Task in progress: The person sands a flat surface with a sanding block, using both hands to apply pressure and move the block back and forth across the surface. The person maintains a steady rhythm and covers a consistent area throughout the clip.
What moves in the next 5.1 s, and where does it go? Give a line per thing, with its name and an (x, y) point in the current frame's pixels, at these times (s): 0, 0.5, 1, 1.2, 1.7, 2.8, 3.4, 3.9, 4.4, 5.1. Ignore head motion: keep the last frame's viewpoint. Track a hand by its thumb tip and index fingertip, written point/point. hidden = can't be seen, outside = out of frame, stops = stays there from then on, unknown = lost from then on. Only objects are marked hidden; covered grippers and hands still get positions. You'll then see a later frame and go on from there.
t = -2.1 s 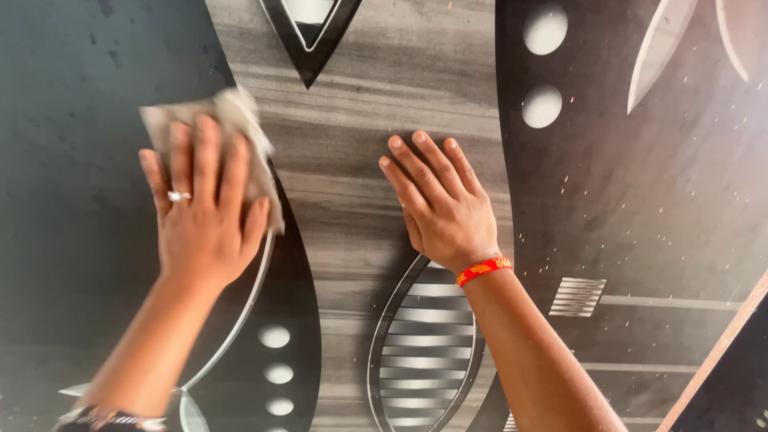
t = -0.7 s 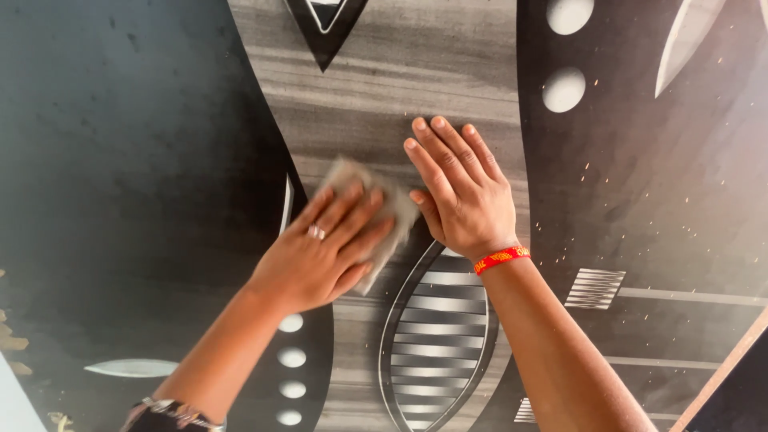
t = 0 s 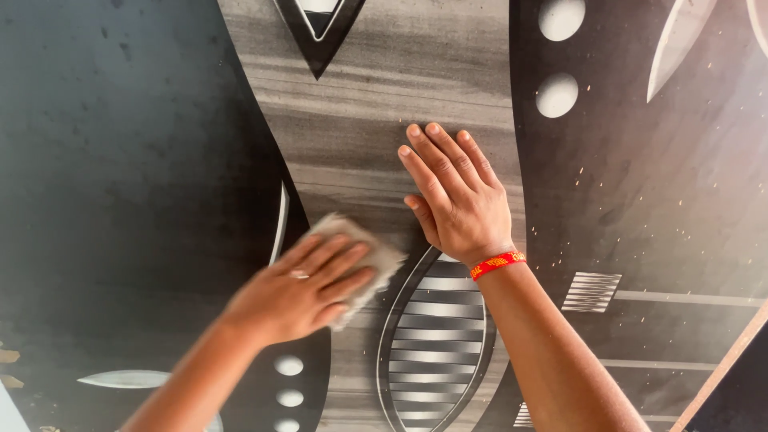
folded beige sanding cloth: (343, 269) (372, 171) (281, 121) (415, 161) (413, 177) (457, 161) (401, 177) (376, 166) (332, 131) (347, 119)
left hand: (352, 311)/(376, 266) (407, 223)/(405, 158) (337, 167)/(312, 98) (420, 214)/(414, 140) (368, 219)/(366, 163) (364, 218)/(365, 168) (372, 236)/(359, 166) (370, 232)/(369, 174) (354, 160)/(344, 96) (359, 150)/(364, 84)
right hand: (406, 191)/(404, 148) (404, 201)/(406, 150) (413, 188)/(411, 147) (397, 219)/(402, 158) (426, 200)/(393, 162) (401, 174)/(421, 116) (358, 210)/(348, 157) (395, 192)/(385, 115) (407, 179)/(399, 129) (402, 182)/(394, 137)

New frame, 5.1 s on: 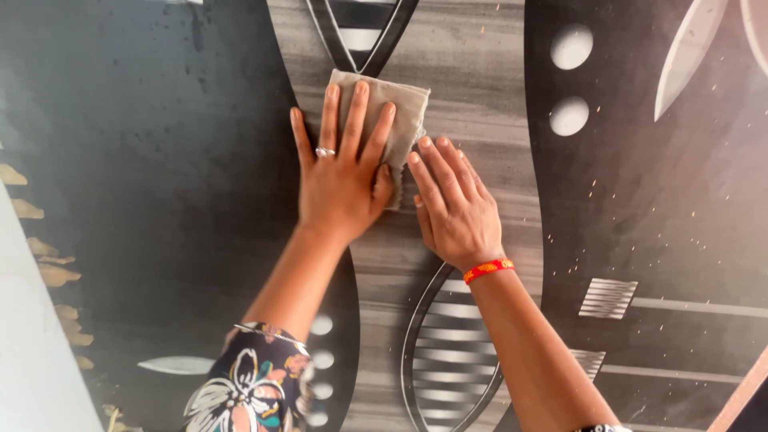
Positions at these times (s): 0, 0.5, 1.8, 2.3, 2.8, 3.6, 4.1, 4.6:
folded beige sanding cloth: (372, 138) (317, 98) (309, 121) (346, 192) (341, 160) (426, 225) (421, 237) (434, 219)
left hand: (382, 165)/(387, 108) (349, 126)/(337, 64) (344, 144)/(310, 86) (368, 215)/(357, 158) (359, 188)/(346, 127) (434, 254)/(445, 208) (434, 266)/(448, 219) (453, 251)/(451, 197)
right hand: (420, 192)/(412, 153) (425, 192)/(416, 153) (400, 215)/(418, 151) (425, 190)/(429, 144) (429, 190)/(433, 145) (433, 192)/(438, 146) (419, 200)/(437, 148) (420, 200)/(431, 150)

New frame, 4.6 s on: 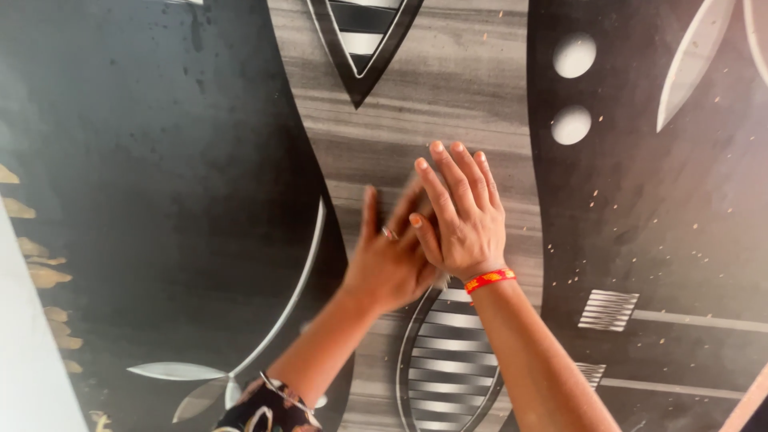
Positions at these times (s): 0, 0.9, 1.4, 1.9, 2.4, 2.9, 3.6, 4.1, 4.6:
folded beige sanding cloth: (426, 228) (306, 207) (410, 214) (460, 242) (442, 258) (379, 252) (393, 278) (377, 229) (373, 212)
left hand: (445, 260)/(444, 206) (327, 242)/(327, 182) (406, 254)/(410, 195) (347, 198)/(334, 149) (344, 196)/(329, 148) (339, 201)/(328, 153) (334, 200)/(327, 157) (329, 200)/(328, 159) (327, 203)/(326, 160)
right hand: (412, 209)/(423, 159) (414, 204)/(425, 159) (375, 250)/(366, 197) (441, 248)/(463, 199) (421, 271)/(429, 219) (357, 267)/(364, 210) (370, 293)/(374, 239) (339, 249)/(356, 189) (338, 229)/(355, 172)

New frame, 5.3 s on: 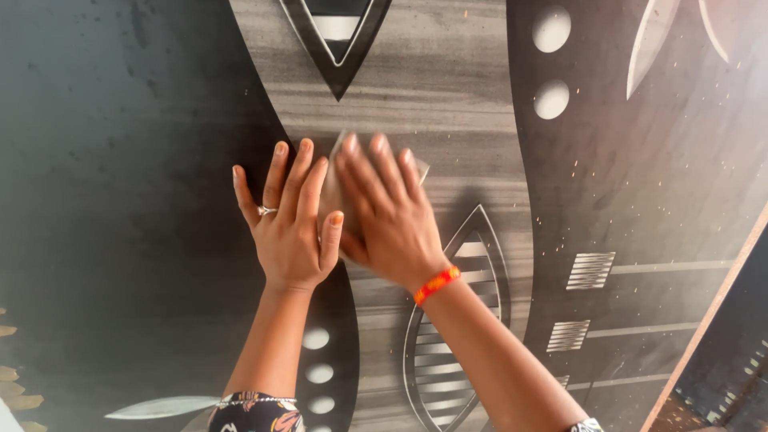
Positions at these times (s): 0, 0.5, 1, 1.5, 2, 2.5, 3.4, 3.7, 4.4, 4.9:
folded beige sanding cloth: (370, 194) (402, 176) (408, 189) (428, 213) (431, 241) (389, 260) (459, 178) (387, 217) (390, 254) (378, 183)
left hand: (337, 204)/(322, 160) (353, 210)/(328, 161) (365, 225)/(343, 169) (365, 236)/(340, 168) (363, 233)/(337, 170) (358, 233)/(333, 171) (360, 233)/(337, 178) (355, 233)/(334, 180) (359, 230)/(337, 184) (386, 255)/(370, 183)
right hand: (338, 233)/(348, 157) (366, 203)/(396, 131) (373, 225)/(395, 147) (391, 249)/(402, 171) (402, 277)/(406, 203) (365, 296)/(360, 221) (421, 203)/(456, 125) (358, 258)/(358, 185) (367, 293)/(352, 224) (351, 221)/(369, 134)

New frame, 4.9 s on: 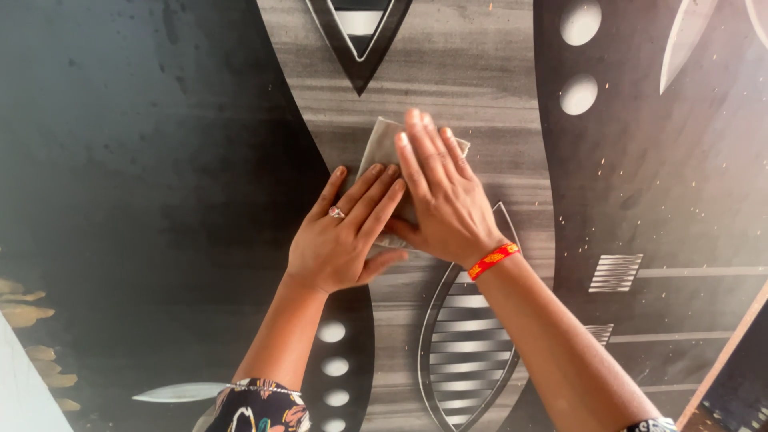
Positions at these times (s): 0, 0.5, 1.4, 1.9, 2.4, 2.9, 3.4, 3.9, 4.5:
folded beige sanding cloth: (408, 182) (277, 199) (322, 172) (289, 148) (244, 159) (310, 235) (370, 262) (365, 212) (367, 192)
left hand: (413, 254)/(401, 181) (279, 218)/(271, 196) (364, 197)/(362, 153) (346, 173)/(325, 122) (294, 202)/(294, 149) (342, 270)/(371, 241) (395, 296)/(419, 260) (391, 240)/(402, 197) (404, 221)/(410, 177)
right hand: (379, 218)/(402, 133) (424, 177)/(449, 129) (436, 178)/(439, 141) (436, 176)/(440, 140) (435, 175)/(440, 140) (434, 174)/(439, 138) (444, 176)/(439, 140) stops

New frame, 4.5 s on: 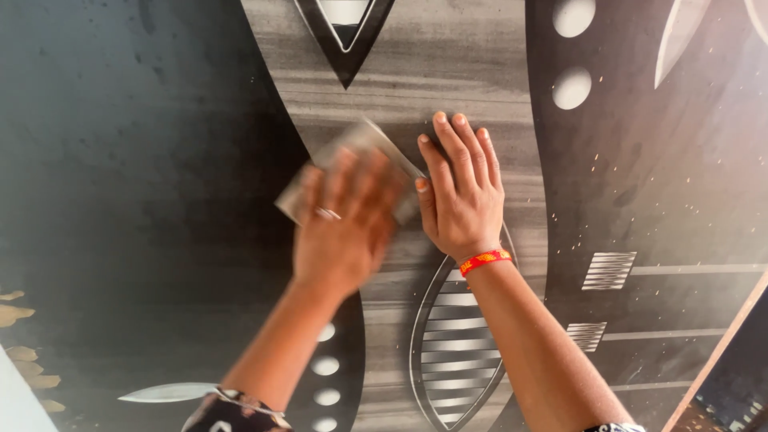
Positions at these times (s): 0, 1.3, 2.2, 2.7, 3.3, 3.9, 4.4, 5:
folded beige sanding cloth: (350, 190) (334, 165) (314, 231) (357, 234) (382, 220) (391, 224) (295, 118) (261, 137)
left hand: (389, 220)/(394, 174) (372, 198)/(374, 150) (345, 262)/(368, 220) (388, 269)/(409, 228) (411, 253)/(425, 213) (421, 263)/(435, 222) (338, 142)/(327, 87) (308, 164)/(281, 105)
right hand: (424, 173)/(425, 138) (429, 173)/(426, 140) (440, 173)/(432, 129) (442, 176)/(432, 134) (436, 174)/(436, 130) (440, 171)/(438, 130) (439, 168)/(438, 129) (438, 174)/(443, 132)

